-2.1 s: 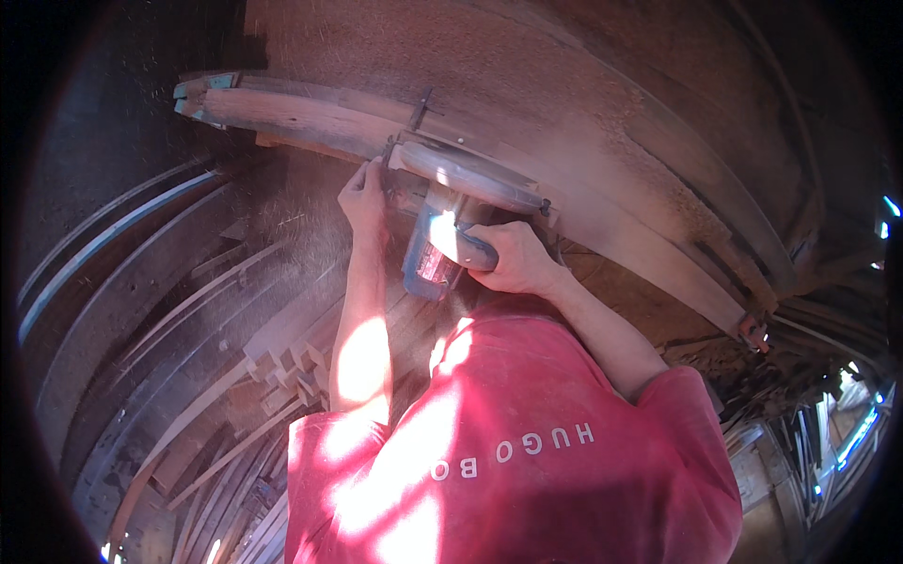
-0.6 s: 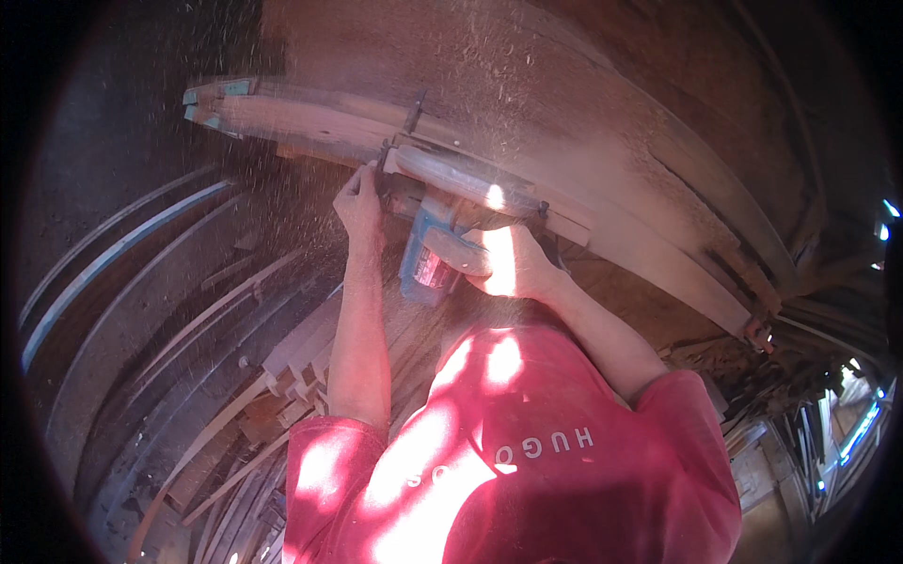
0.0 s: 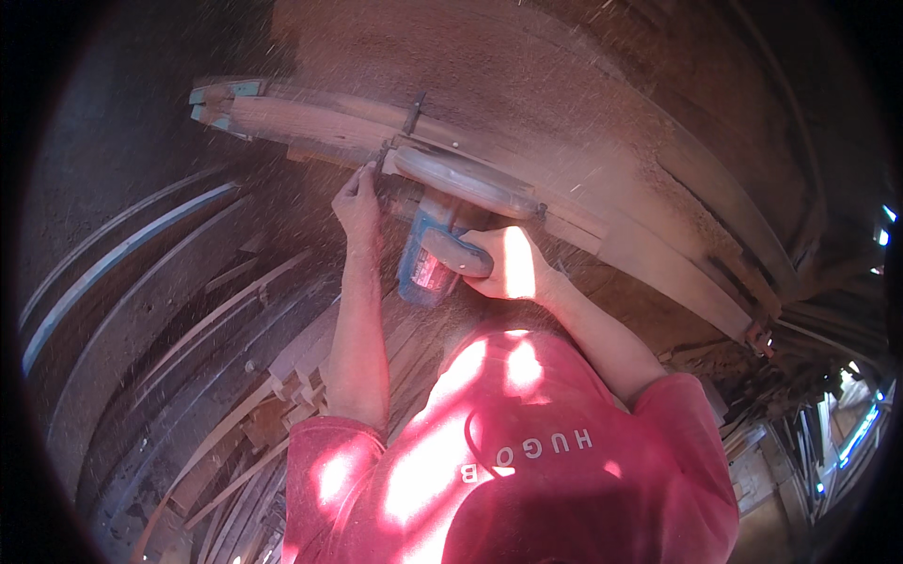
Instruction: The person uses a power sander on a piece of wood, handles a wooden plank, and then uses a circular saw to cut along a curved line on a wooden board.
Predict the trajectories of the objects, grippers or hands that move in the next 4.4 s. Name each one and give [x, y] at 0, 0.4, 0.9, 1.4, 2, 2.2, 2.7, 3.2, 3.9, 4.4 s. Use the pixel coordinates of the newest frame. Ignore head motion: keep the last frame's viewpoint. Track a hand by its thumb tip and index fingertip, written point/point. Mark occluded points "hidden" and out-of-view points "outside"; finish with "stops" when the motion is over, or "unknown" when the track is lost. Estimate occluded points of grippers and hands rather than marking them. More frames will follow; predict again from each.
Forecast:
blue and silver circular saw: [447, 209] [447, 206] [445, 205] [442, 205] [418, 194] [408, 191] [386, 184] [368, 178] [343, 171] [332, 166]
left hand: [371, 167]/[379, 167] [371, 168]/[379, 169] [369, 166]/[378, 166] [367, 161]/[373, 162] [345, 153]/[350, 152] [336, 151]/[341, 150] [318, 147]/[326, 147] [302, 142]/[313, 143] [283, 136]/[293, 137] [275, 133]/[285, 135]
right hand: [466, 276]/[463, 251] [467, 278]/[460, 246] [468, 277]/[458, 246] [466, 279]/[458, 247] [437, 266]/[429, 235] [426, 262]/[418, 232] [401, 256]/[395, 227] [380, 249]/[376, 222] [355, 242]/[350, 213] [340, 235]/[335, 208]

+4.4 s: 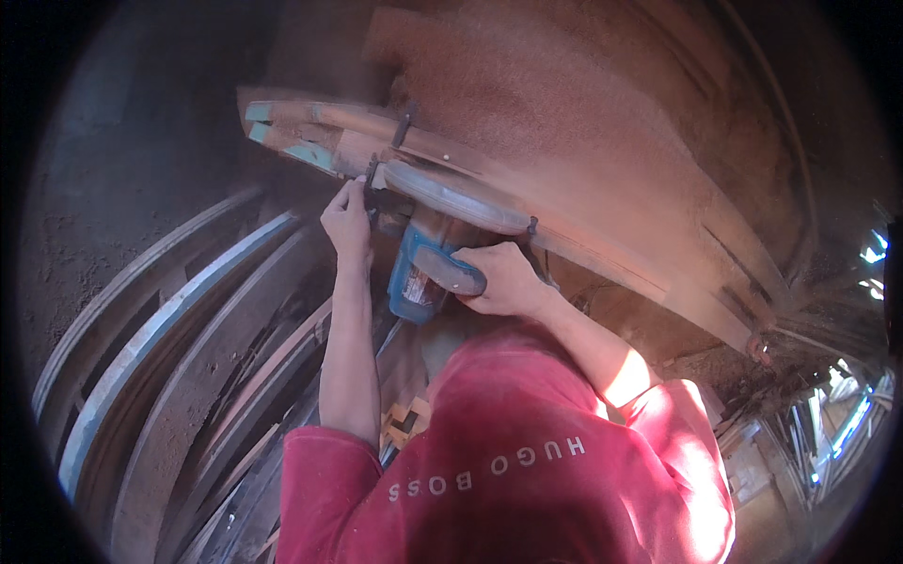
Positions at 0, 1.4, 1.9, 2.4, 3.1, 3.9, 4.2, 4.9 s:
blue and silver circular saw: [437, 224] [389, 212] [376, 207] [324, 194] [558, 203] [642, 367] [608, 360] [592, 337]
cracked reddish wooden beam: [550, 237] [550, 237] [550, 237] [550, 237] [550, 237] [536, 211] [628, 284] [741, 288]
left hand: [361, 179]/[368, 181] [316, 170]/[319, 167] [303, 167]/[308, 162] [257, 161]/[266, 158] [261, 233]/[267, 227] [570, 243]/[586, 208] [591, 282]/[624, 252] unknown
right hand: [460, 293]/[453, 269] [402, 281]/[396, 252] [389, 277]/[381, 244] [324, 251]/[322, 227] [551, 317]/[562, 264] [629, 379]/[636, 377] [601, 368]/[605, 367] [587, 341]/[587, 343]

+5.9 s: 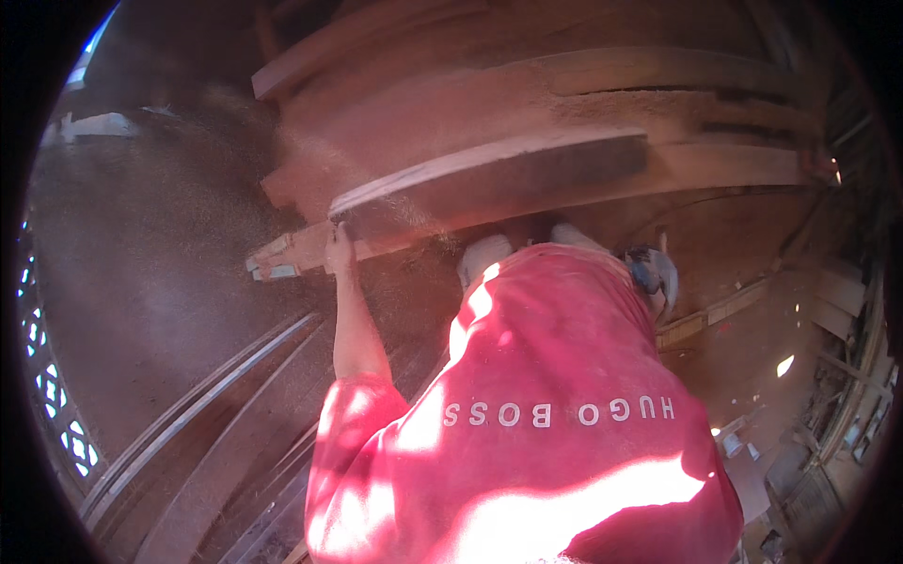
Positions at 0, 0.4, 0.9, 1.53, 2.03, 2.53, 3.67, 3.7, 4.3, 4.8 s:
blue and silver circular saw: [650, 276] [652, 275] [645, 288] [720, 270] [698, 184] [666, 185] [654, 185] stops
cracked reddish wooden beam: [487, 180] [487, 147] [483, 182] [455, 207] [451, 209] [433, 217] stops
left hand: [341, 223]/[333, 223] [478, 160]/[453, 118] [488, 185]/[478, 153] [468, 209]/[460, 172] [521, 212]/[497, 193] [590, 181]/[592, 193] [589, 180]/[588, 182] [589, 180]/[588, 182] [583, 183]/[586, 183] [578, 183]/[582, 185]
right hand: [641, 275]/[647, 273] [639, 281]/[643, 279] [634, 296]/[646, 292] [717, 285]/[724, 279] [712, 218]/[713, 199] [697, 211]/[687, 192] [691, 205]/[678, 191] stops

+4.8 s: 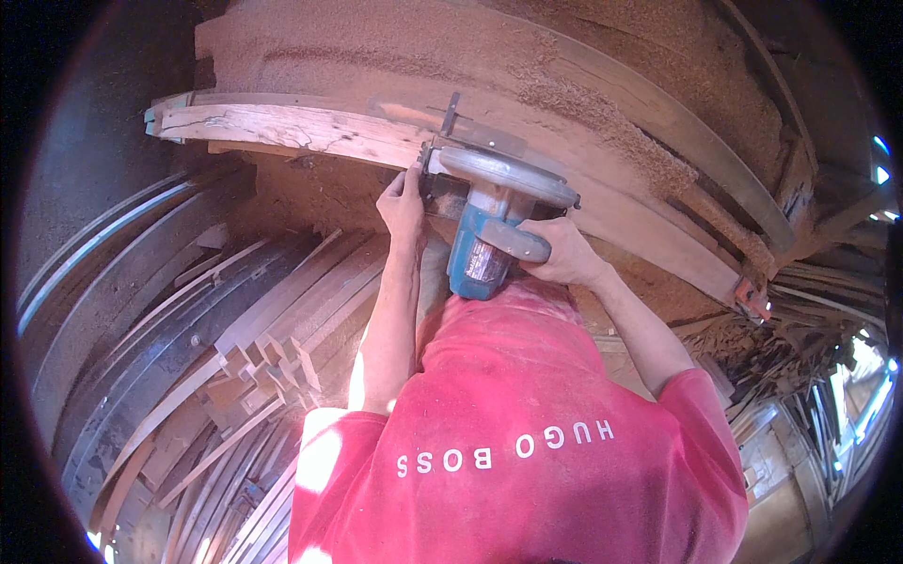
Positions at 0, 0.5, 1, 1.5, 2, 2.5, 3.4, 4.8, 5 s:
blue and silver circular saw: [494, 210] [477, 205] [457, 199] [436, 192] [411, 188] [378, 181] [336, 172] [284, 162] [277, 161]
left hand: [414, 165]/[424, 167] [399, 163]/[412, 168] [379, 161]/[393, 166] [357, 157]/[373, 165] [338, 156]/[352, 158] [313, 154]/[326, 154] [277, 149]/[291, 151] [238, 144]/[251, 144] [232, 141]/[245, 141]
right hand: [522, 263]/[516, 241] [504, 262]/[499, 238] [482, 254]/[475, 233] [451, 249]/[452, 230] [421, 244]/[424, 225] [387, 237]/[387, 217] [347, 227]/[347, 207] [278, 212]/[276, 189] [272, 210]/[270, 187]

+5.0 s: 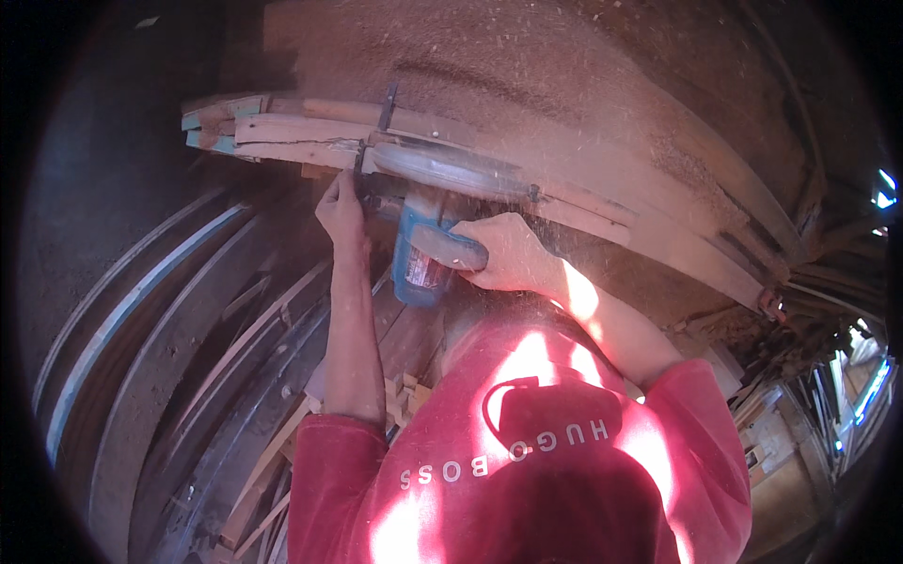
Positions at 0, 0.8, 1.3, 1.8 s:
blue and silver circular saw: [437, 206] [401, 199] [373, 194] [349, 189]
left hand: [346, 169]/[358, 168] [319, 168]/[330, 166] [296, 164]/[308, 161] [277, 164]/[286, 159]
right hand: [462, 271]/[454, 244] [418, 263]/[414, 240] [386, 256]/[382, 234] [356, 252]/[350, 226]

